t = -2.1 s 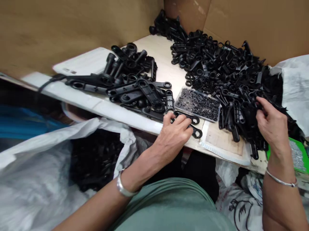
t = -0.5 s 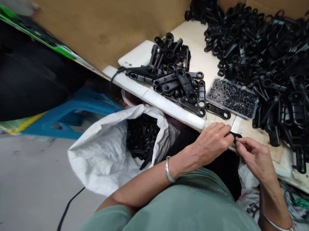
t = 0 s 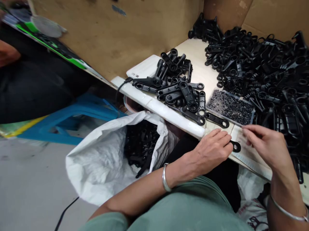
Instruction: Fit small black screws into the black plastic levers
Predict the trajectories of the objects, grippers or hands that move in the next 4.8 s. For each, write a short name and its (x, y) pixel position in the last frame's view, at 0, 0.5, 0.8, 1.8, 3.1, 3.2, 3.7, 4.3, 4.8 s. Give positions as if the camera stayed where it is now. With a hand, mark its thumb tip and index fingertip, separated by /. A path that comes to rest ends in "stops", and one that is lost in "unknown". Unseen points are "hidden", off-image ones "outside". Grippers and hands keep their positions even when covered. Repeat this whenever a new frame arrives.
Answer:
small black screw: hidden hidden (240, 112) (248, 132) (247, 141) (245, 141) (250, 148) (237, 150) (234, 149)
left hand: (229, 147)/(225, 149) (228, 106)/(226, 114) (230, 108)/(229, 114) (247, 134)/(244, 129) (246, 142)/(250, 143) (245, 142)/(249, 144) (230, 144)/(235, 142) (226, 148)/(230, 147) (225, 147)/(230, 149)
right hand: (243, 131)/(239, 131) (236, 115)/(233, 116) (243, 115)/(239, 114) (251, 140)/(253, 135) (246, 142)/(245, 139) (245, 142)/(243, 140) (249, 147)/(248, 147) (239, 153)/(236, 154) (236, 152)/(233, 151)

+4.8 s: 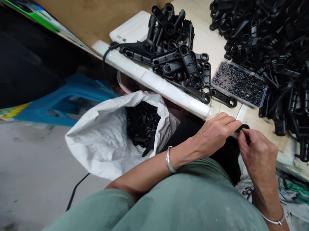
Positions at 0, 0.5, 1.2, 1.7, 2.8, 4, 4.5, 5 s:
black plastic lever: (239, 128) (237, 129) (239, 127) (234, 127) (246, 133) outside hidden hidden
black plastic lever: (224, 98) (224, 98) (224, 98) (224, 98) (224, 98) (224, 98) (226, 100) (238, 110)
left hand: (232, 127)/(236, 130) (234, 128)/(236, 130) (234, 127)/(238, 129) (232, 125)/(237, 130) (242, 137)/(245, 134) (217, 99)/(227, 100) (220, 93)/(221, 101) (233, 108)/(227, 114)
right hand: (243, 133)/(239, 132) (243, 130)/(241, 135) (247, 133)/(243, 137) (248, 135)/(241, 138) (246, 132)/(252, 125) outside unknown

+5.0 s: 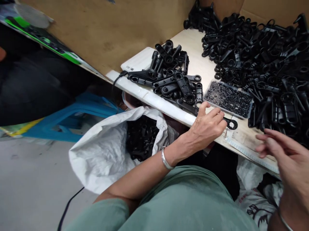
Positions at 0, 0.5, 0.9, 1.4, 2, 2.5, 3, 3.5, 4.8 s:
black plastic lever: (227, 122) (233, 133) (233, 133) (226, 129) stops
small black screw: hidden hidden hidden hidden hidden (240, 107) (239, 110) (231, 103) (241, 115)
left hand: (222, 120)/(218, 126) (229, 134)/(223, 138) (229, 137)/(224, 140) (222, 127)/(219, 132) (222, 94)/(222, 102) (219, 94)/(220, 101) (224, 101)/(228, 100) (227, 103)/(230, 102) (241, 116)/(237, 109)
right hand: (260, 139)/(258, 131) (241, 135)/(241, 127) (239, 136)/(239, 127) (243, 123)/(241, 121) (232, 107)/(233, 109) (240, 106)/(239, 106) (240, 112)/(241, 109) (230, 105)/(232, 104) (245, 118)/(244, 115)

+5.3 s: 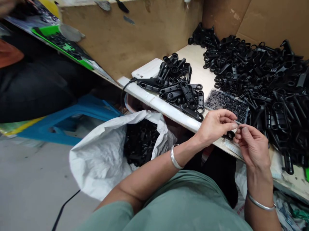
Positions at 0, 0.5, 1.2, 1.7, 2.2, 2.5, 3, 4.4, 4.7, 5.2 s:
small black screw: (239, 125) (237, 128) (242, 129) (234, 136) (230, 137) (229, 136) (230, 136) hidden hidden hidden
left hand: (238, 126)/(236, 121) (238, 130)/(236, 122) (240, 131)/(241, 128) (220, 133)/(225, 132) (218, 137)/(223, 137) (218, 136)/(223, 138) (217, 136)/(224, 140) (219, 136)/(222, 142) (219, 136)/(223, 139) (222, 138)/(225, 137)
right hand: (242, 128)/(240, 127) (238, 129)/(238, 128) (241, 132)/(240, 129) (236, 137)/(234, 139) (233, 139)/(230, 140) (230, 139)/(228, 139) (232, 138)/(230, 142) (234, 142)/(229, 145) (230, 139)/(230, 144) (232, 138)/(232, 135)

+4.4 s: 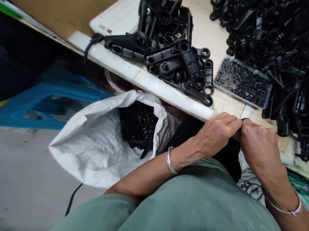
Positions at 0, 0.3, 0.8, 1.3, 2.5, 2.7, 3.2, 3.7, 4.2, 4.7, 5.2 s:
small black screw: hidden hidden hidden hidden hidden hidden (257, 93) (260, 103) (259, 109) (270, 109) (274, 120)
left hand: (234, 125)/(236, 131) (232, 124)/(237, 127) (236, 126)/(241, 125) (238, 125)/(242, 124) (227, 74)/(226, 86) (233, 79)/(231, 91) (236, 82)/(231, 91) (229, 71)/(231, 83) (238, 83)/(236, 93) (270, 105)/(268, 101) (290, 126)/(271, 117)
right hand: (250, 131)/(242, 133) (245, 127)/(243, 131) (249, 128)/(246, 121) (254, 125)/(251, 120) (243, 89)/(239, 91) (245, 89)/(242, 92) (257, 92)/(255, 92) (262, 102)/(259, 102) (261, 108)/(258, 107) (276, 113)/(269, 110) (276, 122)/(274, 118)

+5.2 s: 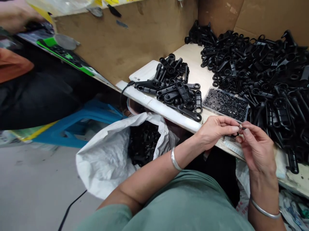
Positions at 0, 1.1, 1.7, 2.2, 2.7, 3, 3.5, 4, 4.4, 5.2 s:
small black screw: (241, 128) (237, 130) (240, 137) (234, 136) (233, 136) (234, 135) (233, 135) hidden hidden hidden
left hand: (245, 130)/(238, 126) (239, 134)/(238, 131) (221, 136)/(224, 138) (218, 138)/(220, 143) (218, 139)/(219, 145) (218, 138)/(219, 144) (219, 138)/(219, 145) (219, 137)/(219, 144) (224, 140)/(223, 147) (228, 143)/(227, 147)
right hand: (243, 130)/(245, 127) (238, 132)/(235, 133) (241, 138)/(240, 139) (236, 138)/(234, 138) (233, 137)/(232, 140) (234, 137)/(232, 140) (232, 136)/(231, 142) (228, 134)/(232, 141) (239, 139)/(246, 132) (236, 141)/(235, 133)

